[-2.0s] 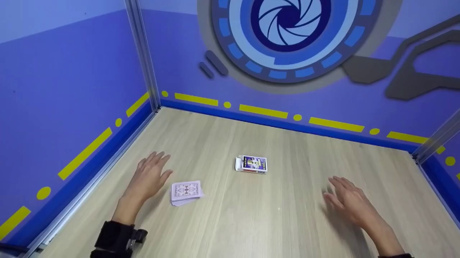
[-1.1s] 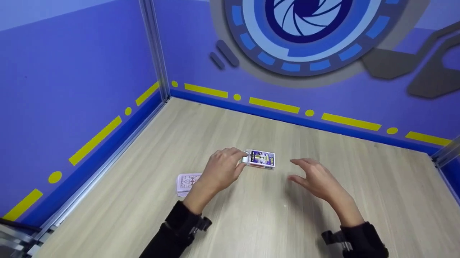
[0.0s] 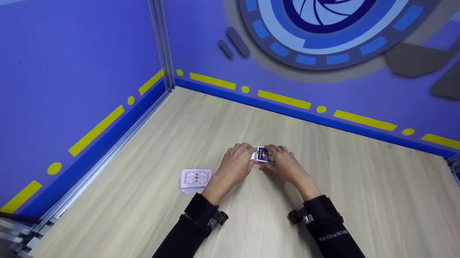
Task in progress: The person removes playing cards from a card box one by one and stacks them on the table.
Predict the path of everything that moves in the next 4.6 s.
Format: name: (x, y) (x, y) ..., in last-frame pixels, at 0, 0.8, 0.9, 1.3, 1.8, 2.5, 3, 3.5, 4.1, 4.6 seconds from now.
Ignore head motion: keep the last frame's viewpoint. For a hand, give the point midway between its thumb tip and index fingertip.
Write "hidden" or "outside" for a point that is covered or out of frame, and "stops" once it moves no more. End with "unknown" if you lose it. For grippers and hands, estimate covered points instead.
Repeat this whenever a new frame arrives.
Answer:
purple card box: (266, 156) (266, 158) (267, 158) (273, 160) (281, 164) (277, 169) (274, 170) (277, 168) stops
left hand: (258, 157) (257, 156) (258, 155) (262, 153) (269, 158) (265, 164) (262, 166) (261, 163) (260, 154) (261, 167)
right hand: (266, 158) (268, 161) (268, 161) (272, 163) (279, 168) (274, 172) (273, 173) (275, 172) stops

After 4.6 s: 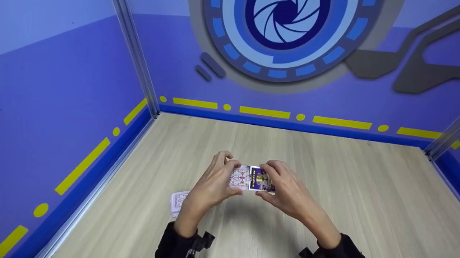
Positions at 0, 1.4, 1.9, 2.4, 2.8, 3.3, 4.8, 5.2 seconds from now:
pink-backed playing card: (239, 178) (187, 190) (188, 196) (191, 199) (192, 198) (199, 193) hidden (195, 193)
left hand: (244, 181) (188, 193) (188, 201) (196, 203) (195, 203) (199, 200) (234, 167) (252, 176)

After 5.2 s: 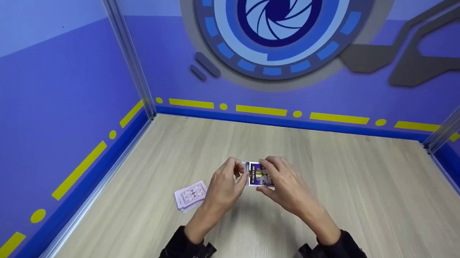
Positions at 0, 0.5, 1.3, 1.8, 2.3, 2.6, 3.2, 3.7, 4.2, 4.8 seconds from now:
purple card box: (262, 174) (258, 177) (259, 176) (259, 175) (260, 175) (266, 171) (270, 167) (269, 169) (265, 174) (265, 174)
pink-backed playing card: hidden hidden (239, 175) (234, 175) (232, 175) (201, 172) (196, 186) (199, 190) stops
left hand: (248, 174) (247, 174) (240, 170) (242, 176) (234, 178) (204, 175) (195, 192) (197, 198) (198, 198) (202, 195)
right hand: (261, 178) (258, 181) (257, 180) (257, 180) (259, 180) (266, 175) (269, 173) (268, 174) (264, 178) (264, 178)

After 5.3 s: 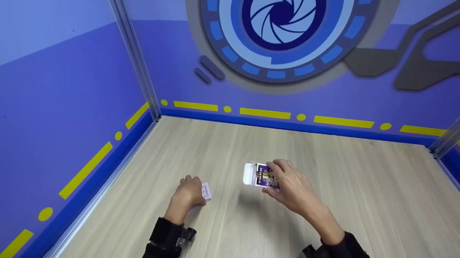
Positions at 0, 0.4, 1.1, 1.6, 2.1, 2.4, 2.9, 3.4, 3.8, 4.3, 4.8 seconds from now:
purple card box: (269, 176) (269, 176) (266, 179) (262, 183) (261, 185) (260, 185) (262, 182) (265, 179) (263, 182) (270, 174) (273, 172)
pink-backed playing card: (203, 192) (203, 190) (193, 195) stops
pink-backed playing card: hidden hidden hidden hidden hidden hidden (244, 181) (240, 177) (239, 181) (219, 167) (196, 181)
left hand: (203, 198) (206, 192) (246, 178) (248, 182) (248, 185) (247, 185) (244, 179) (246, 177) (245, 185) (221, 172) (195, 184)
right hand: (267, 180) (268, 180) (264, 182) (261, 187) (259, 189) (259, 190) (260, 187) (264, 184) (261, 186) (269, 180) (272, 176)

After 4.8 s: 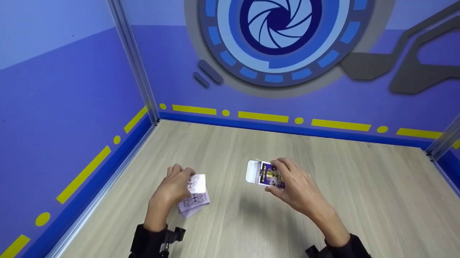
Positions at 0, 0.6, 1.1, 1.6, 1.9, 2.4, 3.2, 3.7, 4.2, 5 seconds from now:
purple card box: (272, 175) (272, 176) (272, 176) (272, 176) (272, 176) (271, 177) (271, 178) (269, 178) (264, 182) (260, 185)
pink-backed playing card: (194, 184) (197, 192) (199, 196) (201, 196) (203, 195) (204, 196) (205, 196) (199, 198) (193, 200) (193, 200)
left hand: (194, 187) (196, 197) (197, 201) (205, 201) (206, 200) (204, 201) (205, 202) (219, 171) (248, 182) (246, 183)
right hand: (271, 179) (270, 180) (270, 180) (270, 181) (270, 181) (269, 181) (269, 182) (267, 183) (262, 186) (258, 189)

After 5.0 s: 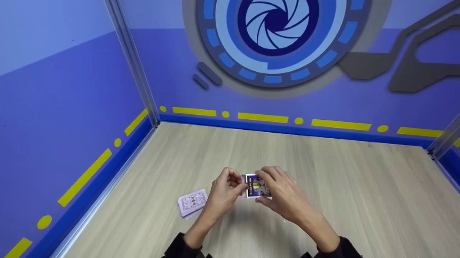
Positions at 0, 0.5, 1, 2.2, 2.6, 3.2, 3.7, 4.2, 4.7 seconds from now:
purple card box: (259, 186) (262, 184) (264, 182) (272, 174) (277, 170) (275, 173) stops
pink-backed playing card: hidden (241, 183) (238, 182) (195, 178) (188, 183) (198, 193) (200, 198) stops
left hand: (245, 184) (239, 177) (241, 179) (197, 182) (189, 185) (197, 198) (198, 203) (202, 203) (203, 202)
right hand: (258, 189) (260, 188) (262, 186) (271, 179) (276, 175) (274, 177) stops

